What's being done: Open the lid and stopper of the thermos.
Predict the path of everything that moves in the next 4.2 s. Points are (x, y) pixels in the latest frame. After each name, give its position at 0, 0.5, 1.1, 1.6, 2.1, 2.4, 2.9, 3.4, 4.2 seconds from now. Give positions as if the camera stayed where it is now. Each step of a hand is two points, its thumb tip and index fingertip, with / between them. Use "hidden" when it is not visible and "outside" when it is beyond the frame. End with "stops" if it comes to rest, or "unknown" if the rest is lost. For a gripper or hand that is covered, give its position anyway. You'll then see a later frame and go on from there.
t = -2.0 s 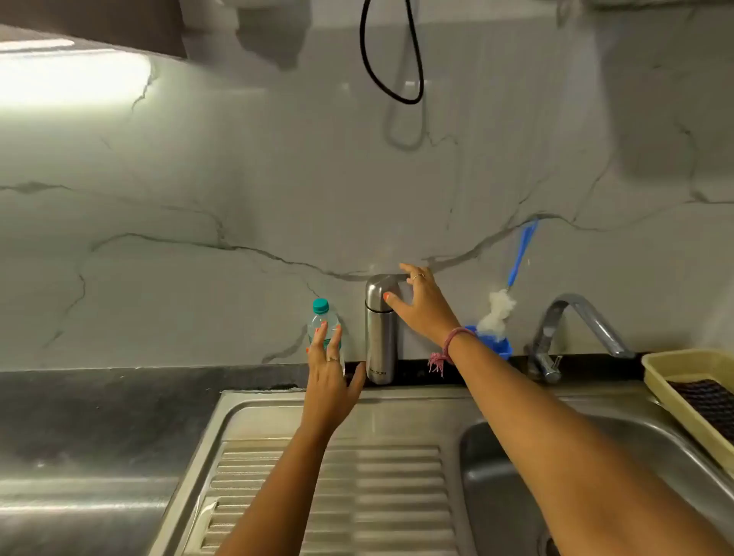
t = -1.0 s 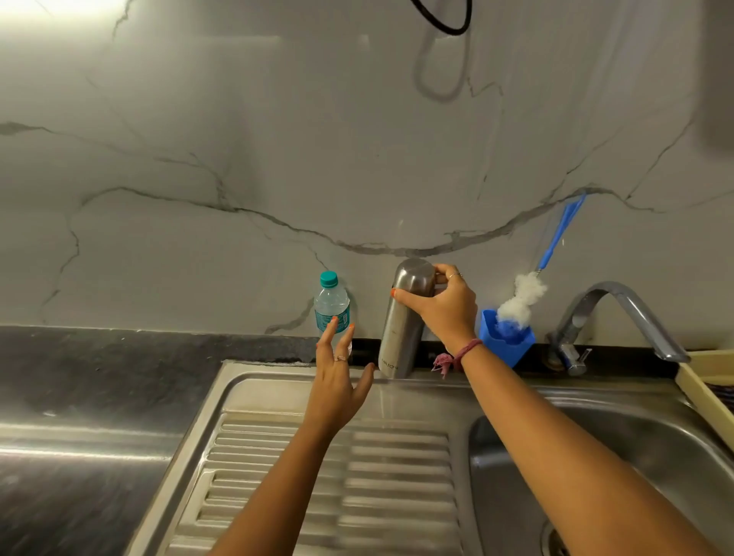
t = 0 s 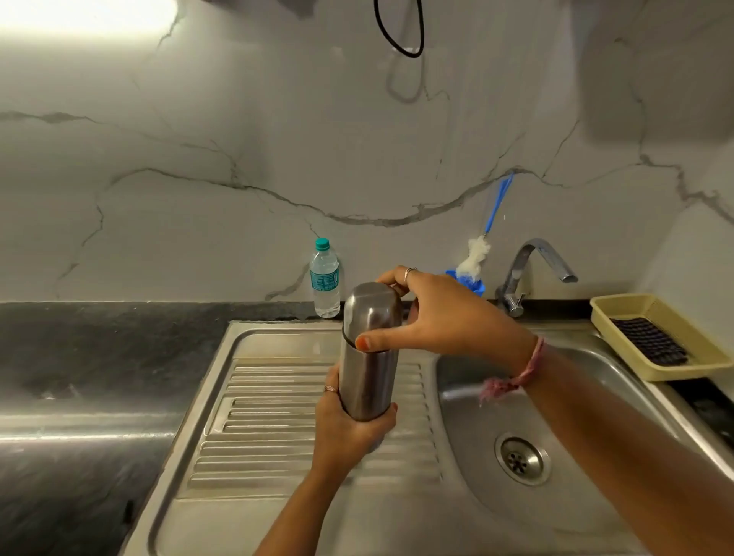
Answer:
stainless steel thermos body: (367, 390) (354, 419) (338, 405) (329, 396) (338, 405) (345, 405) (336, 414) (326, 417) (327, 416)
steel thermos cup lid: (373, 313) (362, 331) (351, 319) (348, 308) (356, 317) (348, 317) (359, 328) (340, 338) (343, 340)
left hand: (401, 416)/(366, 372) (385, 447)/(355, 392) (365, 434)/(343, 380) (365, 414)/(331, 364) (370, 432)/(343, 378) (374, 436)/(341, 381) (362, 444)/(334, 392) (354, 446)/(326, 392) (354, 445)/(327, 393)
right hand: (357, 336)/(369, 285) (322, 340)/(346, 304) (314, 329)/(325, 293) (315, 322)/(345, 280) (320, 339)/(329, 301) (332, 359)/(314, 292) (368, 374)/(304, 304) (325, 374)/(322, 317) (330, 376)/(321, 313)

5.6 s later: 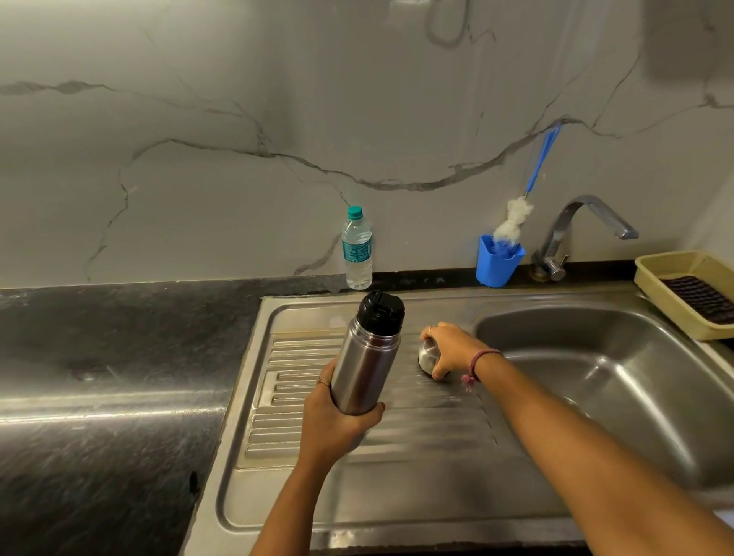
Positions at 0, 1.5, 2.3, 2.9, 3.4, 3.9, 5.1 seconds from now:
stainless steel thermos body: (360, 379) (390, 411) (388, 409) (394, 408) (395, 402) (394, 404) (400, 399)
black thermos stopper: (381, 313) (420, 319) (424, 327) (432, 333) (438, 333) (432, 330) (440, 326)
left hand: (388, 410)/(356, 359) (421, 446)/(391, 388) (418, 445)/(384, 383) (424, 448)/(390, 388) (422, 443)/(391, 382) (420, 444)/(387, 385) (424, 439)/(395, 383)
right hand: (431, 376)/(421, 339) (376, 317)/(419, 310) (403, 349)/(403, 308) (431, 372)/(389, 295) (445, 357)/(399, 313) (430, 364)/(391, 293) (439, 356)/(396, 304)

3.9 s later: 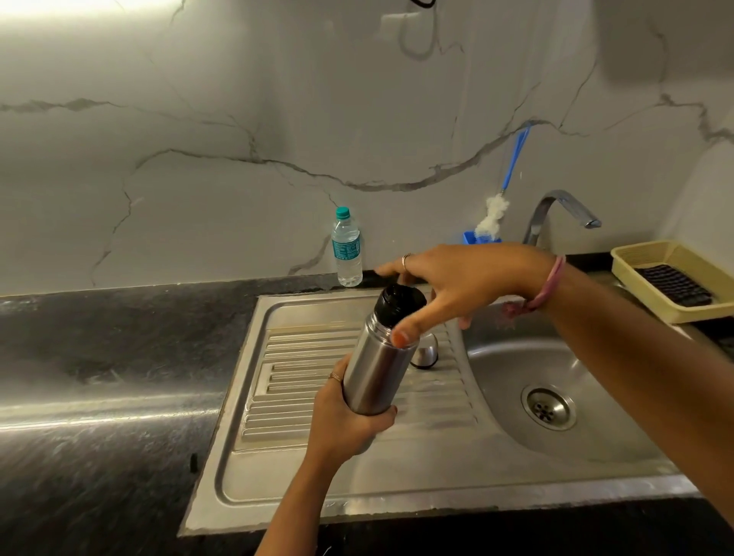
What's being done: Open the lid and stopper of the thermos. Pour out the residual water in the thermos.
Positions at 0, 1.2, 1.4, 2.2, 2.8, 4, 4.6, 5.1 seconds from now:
stainless steel thermos body: (374, 379) (380, 375) (379, 374) (368, 368) (356, 369) (357, 366) (444, 342) (545, 342)
black thermos stopper: (400, 305) (409, 303) (409, 301) (406, 280) (444, 356) (428, 390) stops
left hand: (398, 414)/(368, 363) (402, 411)/(376, 361) (402, 410)/(374, 356) (388, 407)/(365, 357) (378, 408)/(350, 360) (376, 407)/(354, 363) (474, 392)/(440, 339) (591, 391)/(547, 338)
right hand: (397, 333)/(366, 276) (407, 329)/(371, 286) (407, 328)/(378, 290) (411, 287)/(388, 260) (436, 371)/(425, 341) (425, 402)/(414, 347) (435, 409)/(448, 334) (541, 403)/(543, 345)

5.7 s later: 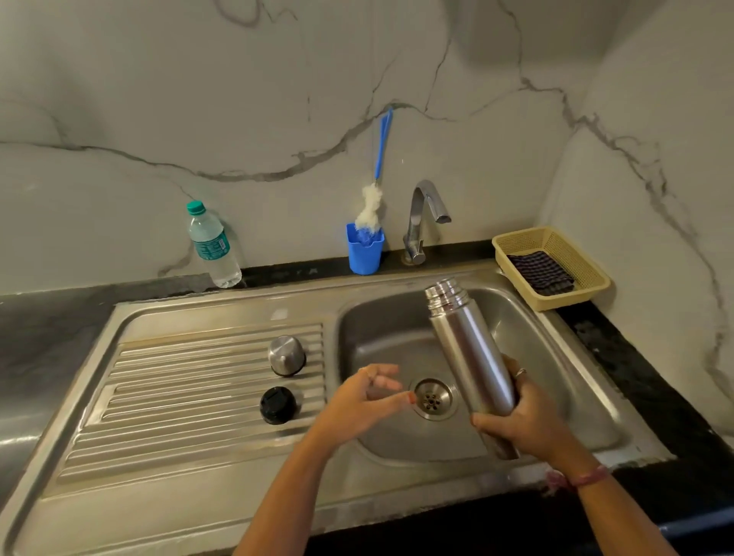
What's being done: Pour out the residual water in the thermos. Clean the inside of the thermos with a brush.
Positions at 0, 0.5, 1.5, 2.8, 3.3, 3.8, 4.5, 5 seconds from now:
stainless steel thermos body: (476, 367) (510, 384) (549, 372) (504, 345) (493, 354) (481, 345) (413, 362) (374, 347)
left hand: (413, 399)/(401, 372) (360, 416)/(362, 405) (359, 418)/(362, 406) (378, 421)/(378, 408) (387, 424)/(389, 411) (412, 407)/(412, 396) (424, 343)/(386, 332) (388, 331)/(356, 302)
right hand: (468, 424)/(488, 358) (525, 432)/(527, 358) (574, 406)/(555, 336) (528, 334)/(473, 317) (516, 339)/(465, 325) (517, 353)/(479, 306) (421, 416)/(425, 344) (394, 355)/(395, 303)

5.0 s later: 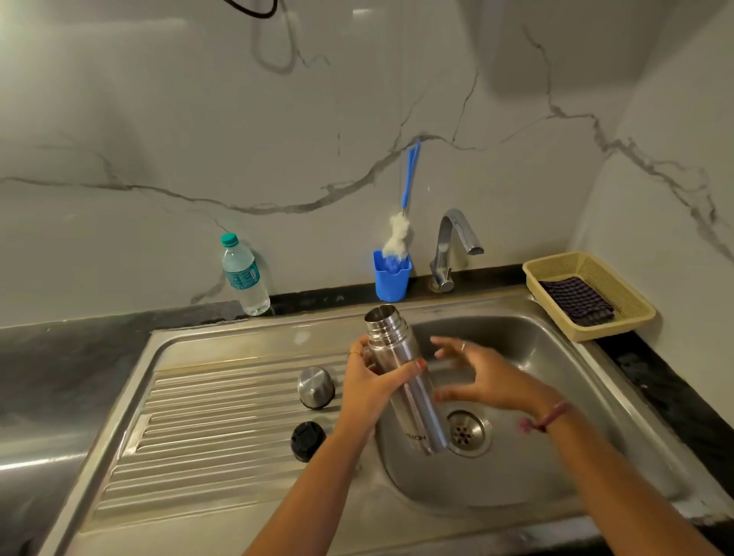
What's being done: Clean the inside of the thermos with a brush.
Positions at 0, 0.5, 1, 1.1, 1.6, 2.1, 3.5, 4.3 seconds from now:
stainless steel thermos body: (407, 384) (393, 366) (382, 358) (381, 358) (380, 360) (381, 365) (390, 398) (421, 399)
blue and white bottle brush: (403, 213) (403, 213) (403, 213) (403, 207) (399, 197) (405, 144) (489, 364) (544, 399)
left hand: (422, 368)/(387, 336) (410, 361)/(377, 328) (399, 360)/(372, 331) (398, 360)/(370, 331) (398, 362)/(371, 335) (400, 366)/(370, 333) (411, 403)/(379, 363) (444, 401)/(407, 368)
right hand: (430, 395)/(428, 337) (429, 219)/(424, 210) (401, 196)/(398, 201) (400, 193)/(395, 197) (406, 177)/(391, 181) (422, 114)/(400, 117) (501, 329)/(493, 359) (574, 435)/(575, 412)

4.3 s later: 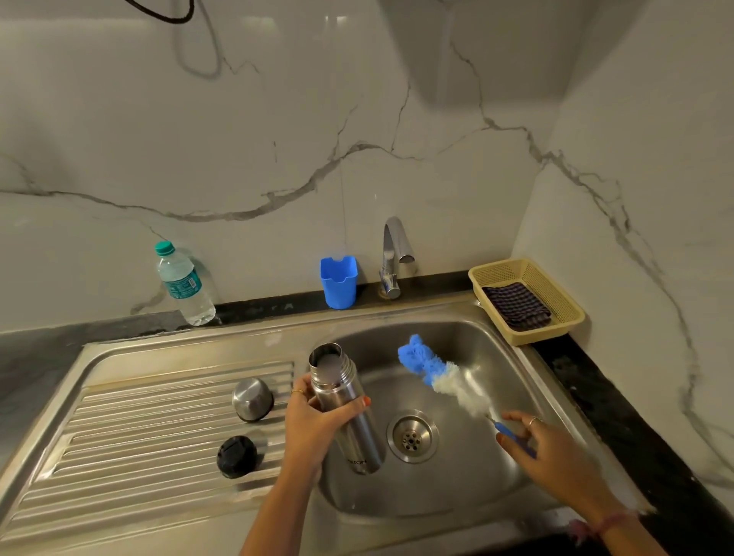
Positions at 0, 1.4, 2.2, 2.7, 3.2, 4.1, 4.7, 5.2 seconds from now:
stainless steel thermos body: (347, 409) (355, 421) (374, 389) (407, 338) (407, 335) (406, 335) (413, 337) (414, 335)
blue and white bottle brush: (477, 405) (486, 381) (500, 369) (505, 362) (501, 369) (495, 366) (493, 371) (494, 376)
left hand: (369, 411)/(335, 378) (376, 423)/(341, 388) (398, 396)/(366, 353) (428, 344)/(395, 283) (428, 334)/(394, 278) (425, 335)/(391, 275) (432, 331)/(390, 274) (431, 329)/(390, 276)
right hand: (499, 440)/(501, 417) (520, 415)/(510, 397) (523, 408)/(518, 398) (525, 393)/(523, 390) (521, 396)/(518, 397) (511, 394)/(509, 402) (508, 401)/(509, 406) (510, 406)/(510, 409)

